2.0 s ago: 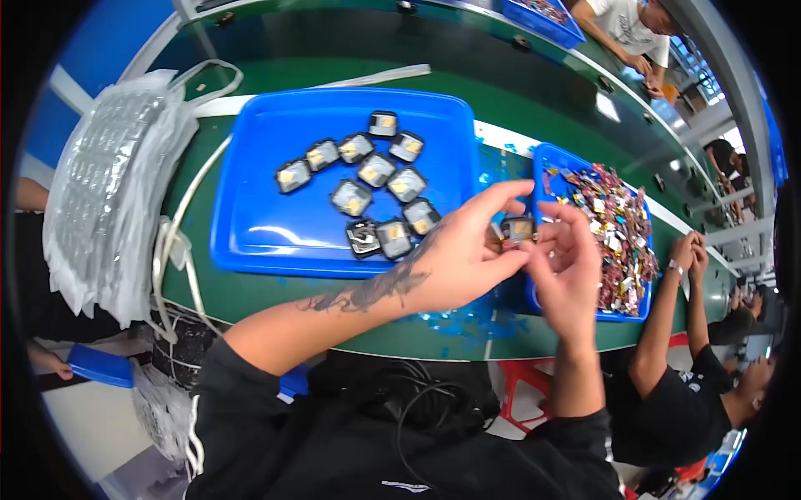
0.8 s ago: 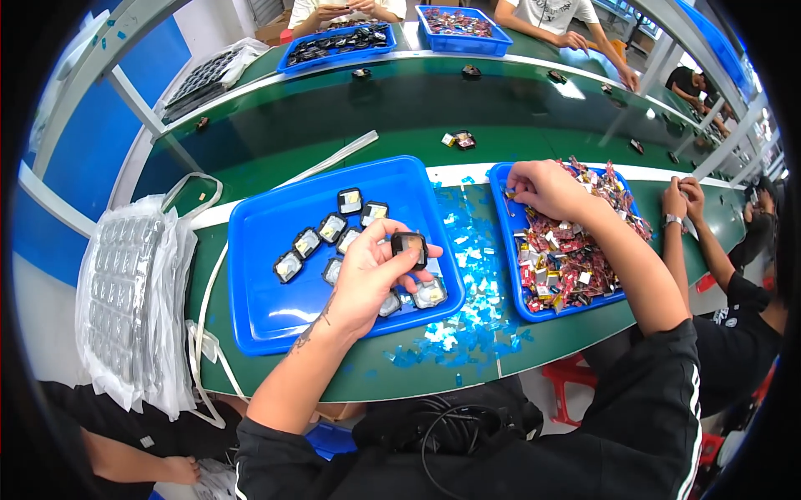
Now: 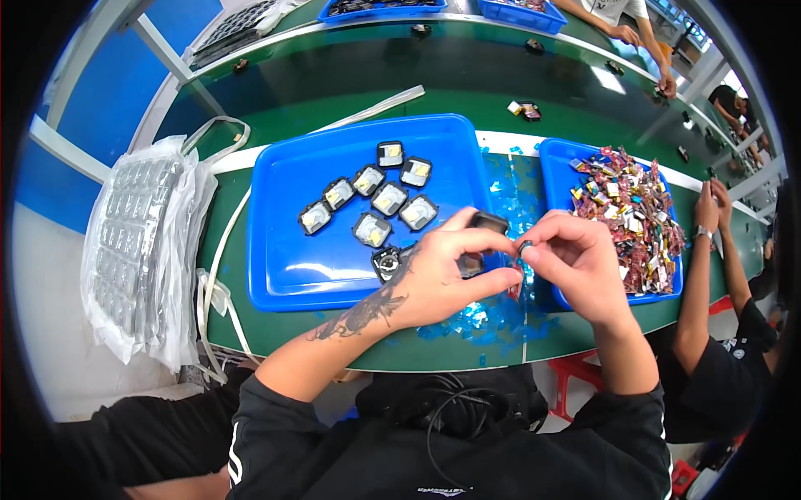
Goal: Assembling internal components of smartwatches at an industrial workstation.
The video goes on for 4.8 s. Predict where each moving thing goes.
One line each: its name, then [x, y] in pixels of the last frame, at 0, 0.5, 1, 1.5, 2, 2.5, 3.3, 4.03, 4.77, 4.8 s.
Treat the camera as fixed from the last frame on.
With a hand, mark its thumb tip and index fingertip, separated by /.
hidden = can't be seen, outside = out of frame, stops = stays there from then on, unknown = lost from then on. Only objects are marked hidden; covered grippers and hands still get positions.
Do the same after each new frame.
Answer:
black smartwatch case: [488, 225] [492, 244] [497, 254] [495, 246] [490, 224] [511, 234] [519, 240] [528, 255] [514, 234] [513, 234]
red circuit board with battery: [517, 269] [512, 279] [509, 287] [513, 284] [506, 272] [502, 273] [513, 279] [524, 286] [524, 260] [525, 260]
left hand: [507, 278]/[511, 258] [504, 284]/[504, 281] [500, 294]/[498, 290] [506, 278]/[500, 285] [483, 249]/[489, 189] [496, 259]/[512, 226] [498, 265]/[514, 230] [494, 276]/[516, 231] [487, 238]/[495, 198] [487, 241]/[498, 200]
right hand: [526, 255]/[524, 247] [521, 266]/[521, 256] [515, 276]/[521, 265] [534, 262]/[529, 230] [516, 272]/[525, 256] [514, 254]/[519, 243] [515, 259]/[522, 258] [511, 272]/[530, 272] [513, 280]/[530, 257] [518, 275]/[533, 256]

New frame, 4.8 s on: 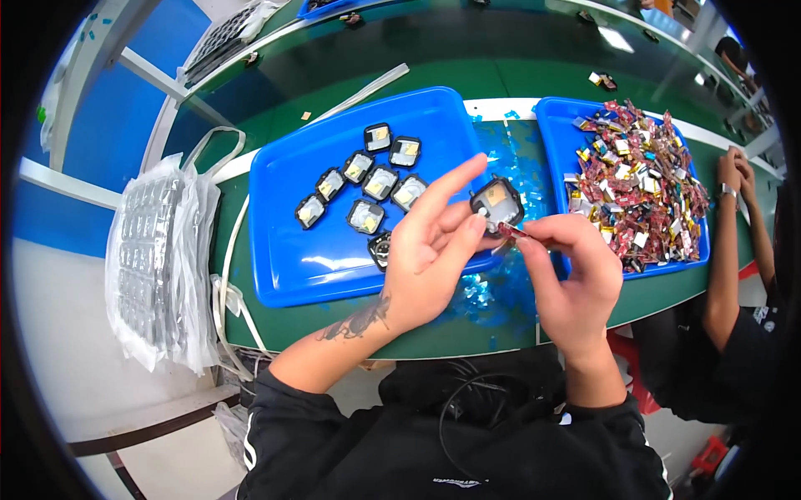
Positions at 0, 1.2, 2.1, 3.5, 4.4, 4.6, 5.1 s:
black smartwatch case: [497, 204] [511, 240] [513, 231] [484, 62] stops
black smartwatch case: [408, 192] [408, 192] [408, 192] [431, 193] [443, 189] [464, 190] [480, 215]
red circuit board with battery: [508, 232] [501, 259] [505, 249] [478, 61] stops
red circuit board with battery: hidden hidden hidden hidden [627, 163] [535, 251] [515, 243]
left hand: [477, 214]/[486, 169] [520, 269]/[524, 253] [507, 260]/[515, 201] [441, 189]/[445, 179] [461, 198]/[471, 159] [508, 250]/[509, 221] [504, 261]/[500, 247]
right hand: [518, 249]/[527, 226] [533, 265]/[542, 249] [526, 256]/[540, 245] [582, 117]/[583, 109] [637, 160]/[637, 151] [561, 227]/[559, 220] [518, 236]/[526, 230]

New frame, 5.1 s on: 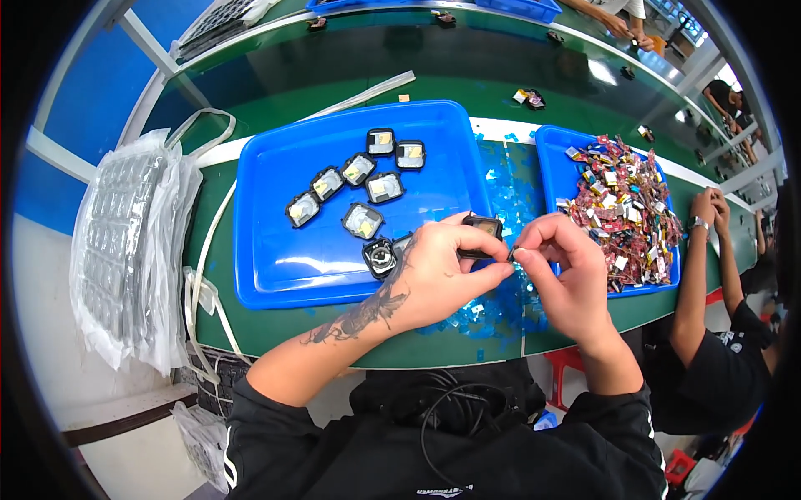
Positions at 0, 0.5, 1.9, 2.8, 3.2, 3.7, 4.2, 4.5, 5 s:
black smartwatch case: [482, 230] [486, 243] [512, 233] [511, 248] [515, 237] [523, 235] [510, 239] [501, 237] [488, 94]
red circuit board with battery: [512, 259] [512, 265] [506, 261] [513, 260] [511, 257] [514, 251] [502, 253] [490, 248] [477, 88]
left hand: [499, 276]/[495, 262] [503, 278]/[505, 280] [492, 261]/[506, 220] [494, 275]/[507, 258] [499, 273]/[515, 238] [500, 267]/[511, 226] [499, 260]/[506, 215] [487, 251]/[493, 201] [390, 197]/[380, 178]
right hand: [517, 252]/[525, 248] [520, 264]/[513, 242] [511, 243]/[533, 239] [526, 275]/[534, 261] [515, 263]/[537, 239] [513, 257]/[541, 233] [508, 260]/[530, 224] [507, 252]/[521, 215] [476, 101]/[493, 83]

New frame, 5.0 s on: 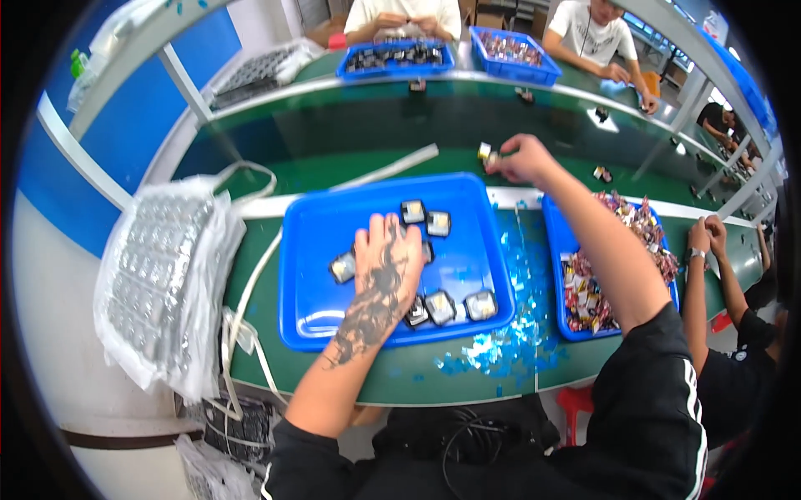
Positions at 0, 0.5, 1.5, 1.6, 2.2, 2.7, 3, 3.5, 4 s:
black smartwatch case: [498, 162] [521, 173] stops
black smartwatch case: [422, 252] [462, 265] [485, 257] [492, 270] [471, 269] [465, 261] [470, 262] [493, 272] [512, 269]
red circuit board with battery: [489, 157] [518, 170] stops
red circuit board with battery: hidden hidden [530, 302] [528, 302] [502, 281] [493, 268] [501, 266] [528, 295] [507, 300]
red circuit board with battery: hidden hidden [516, 226] [516, 226] [516, 226] [510, 234] [575, 232] hidden hidden
left hand: [417, 256]/[409, 240] [470, 260]/[469, 254] [516, 303]/[519, 276] [517, 317]/[522, 293] [503, 288]/[498, 285] [493, 273]/[492, 271] [498, 276]/[496, 279] [504, 291]/[513, 261] [504, 290]/[509, 259]
right hand: [488, 169]/[502, 151] [477, 249]/[476, 254] [545, 285]/[552, 276] [531, 293]/[536, 287] [535, 312]/[533, 297] [518, 227]/[524, 212] [584, 232]/[589, 218] [541, 296]/[549, 282] [519, 289]/[523, 280]

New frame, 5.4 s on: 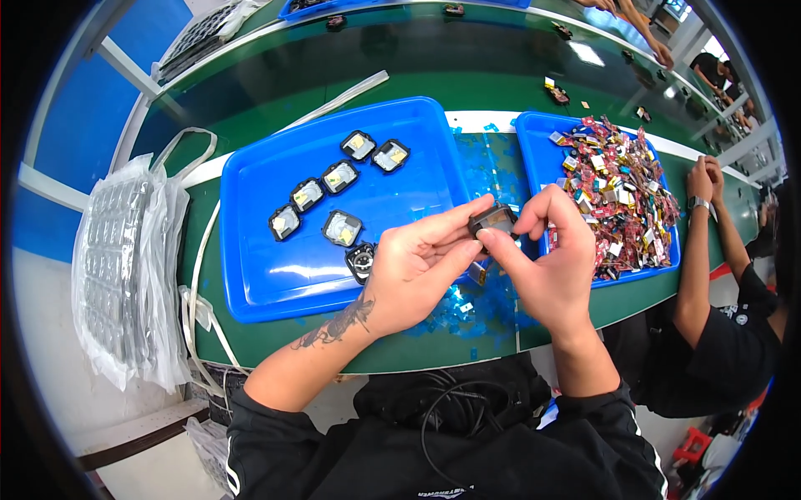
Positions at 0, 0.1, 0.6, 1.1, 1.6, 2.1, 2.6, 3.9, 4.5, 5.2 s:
black smartwatch case: [493, 222] [491, 219] [490, 226] [491, 228] [489, 230] [467, 223] [468, 100] [563, 103] stops
black smartwatch case: [342, 229] [342, 229] [342, 229] [342, 229] [342, 229] [342, 229] [342, 229] [447, 215] [450, 220] [468, 232]
red circuit board with battery: [481, 267] [501, 258] [498, 262] [483, 251] [473, 243] [451, 232] [456, 102] [559, 101] stops
red circuit board with battery: hidden hidden hidden hidden hidden hidden hidden [540, 184] [508, 242] [493, 255]
left hand: [476, 248]/[485, 197] [475, 241]/[483, 187] [476, 258]/[495, 234] [488, 260]/[498, 223] [481, 252]/[488, 201] [474, 241]/[470, 183] [358, 236]/[350, 200] [470, 245]/[487, 218] [497, 265]/[502, 223] [489, 272]/[485, 263]
right hand: [502, 230]/[520, 226] [510, 232]/[527, 222] [514, 262]/[514, 247] [504, 250]/[517, 230] [496, 246]/[515, 215] [486, 239]/[492, 196] [461, 108]/[472, 92] [563, 153]/[544, 135] [528, 221]/[524, 195] [499, 252]/[506, 242]

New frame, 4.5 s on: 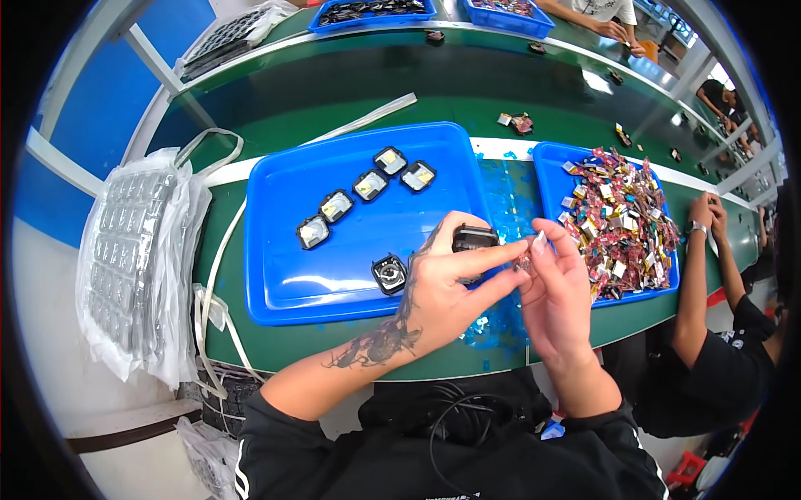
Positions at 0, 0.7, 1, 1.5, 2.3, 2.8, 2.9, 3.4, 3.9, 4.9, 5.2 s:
black smartwatch case: [474, 239] [488, 251] [484, 245] [492, 251] [507, 245] [512, 255] [511, 250] [505, 250] [507, 260] [501, 259] [515, 170]
red circuit board with battery: [523, 261] [509, 273] [489, 272] [519, 285] [505, 277] [506, 288] [505, 285] [508, 296] [519, 276] [525, 265] [537, 168]
left hand: [513, 282]/[519, 244] [504, 289]/[501, 280] [498, 280]/[496, 273] [500, 282]/[514, 271] [496, 273]/[508, 231] [490, 279]/[503, 238] [495, 277]/[507, 233] [490, 280]/[508, 266] [500, 287]/[514, 265] [501, 276]/[506, 230] [463, 224]/[468, 162]
right hand: [542, 243]/[538, 220] [514, 270]/[522, 261] [520, 294]/[527, 290] [537, 286]/[542, 270] [512, 264]/[514, 253] [512, 263]/[531, 262] [509, 259]/[530, 257] [522, 293]/[529, 282] [517, 281]/[535, 256] [509, 275]/[538, 226] [525, 179]/[528, 129]

